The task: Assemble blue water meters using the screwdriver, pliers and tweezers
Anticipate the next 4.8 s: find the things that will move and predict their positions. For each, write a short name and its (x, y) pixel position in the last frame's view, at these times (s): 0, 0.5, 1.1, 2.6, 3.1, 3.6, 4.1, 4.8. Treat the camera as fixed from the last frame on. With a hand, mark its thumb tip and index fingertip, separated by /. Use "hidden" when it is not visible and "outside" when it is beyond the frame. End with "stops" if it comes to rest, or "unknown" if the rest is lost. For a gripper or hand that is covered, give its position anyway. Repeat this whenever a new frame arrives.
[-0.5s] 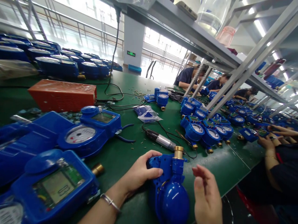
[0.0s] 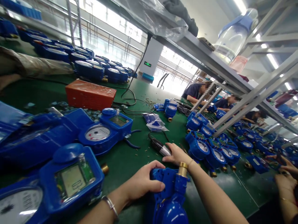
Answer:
blue water meter: (171, 198) (171, 198) (170, 198) (166, 201) (163, 217) (163, 217) (167, 209) (165, 206)
silver and black electric screwdriver: (163, 149) (203, 132) (220, 174) (175, 166) (187, 175) (191, 184) (187, 182) (158, 172)
left hand: (164, 189)/(165, 171) (163, 189)/(166, 171) (163, 190)/(164, 173) (163, 193)/(163, 174) (184, 192)/(184, 161) (154, 153)/(157, 142) (166, 191)/(152, 167) (163, 191)/(155, 174)
right hand: (165, 152)/(166, 146) (199, 135)/(204, 129) (237, 178)/(241, 157) (183, 168)/(194, 148) (185, 173)/(192, 150) (188, 174)/(196, 151) (187, 175)/(196, 149) (175, 177)/(181, 157)

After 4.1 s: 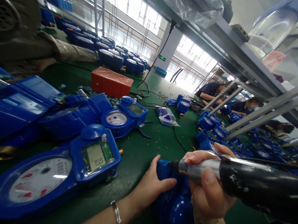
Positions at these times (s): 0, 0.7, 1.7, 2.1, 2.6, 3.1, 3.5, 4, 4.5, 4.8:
silver and black electric screwdriver: (226, 175) (208, 169) (207, 171) (203, 169) (204, 173) (207, 179) (208, 172) (208, 173) (204, 174) (207, 175)
left hand: (176, 181)/(162, 157) (172, 180)/(164, 163) stops
right hand: (207, 170)/(219, 145) (195, 169)/(202, 150) (194, 171)/(203, 152) (190, 169)/(198, 150) (190, 171)/(199, 151) (194, 183)/(202, 161) (197, 178)/(201, 156) (198, 177)/(203, 156) (192, 180)/(200, 157) (196, 181)/(204, 159)

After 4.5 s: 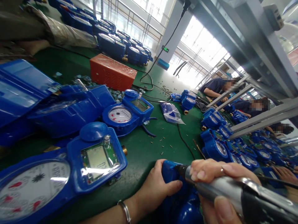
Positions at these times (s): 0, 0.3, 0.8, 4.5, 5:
silver and black electric screwdriver: (242, 198) (244, 198) (242, 196) hidden outside

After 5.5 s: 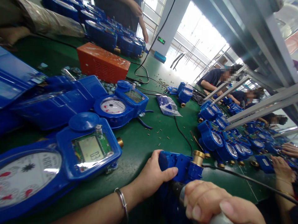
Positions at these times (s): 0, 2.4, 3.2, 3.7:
blue water meter: (178, 183) (179, 187) stops
silver and black electric screwdriver: (215, 217) (216, 220) outside outside
right hand: (227, 214)/(199, 223) outside/(206, 222) outside/(229, 211) outside/(235, 223)

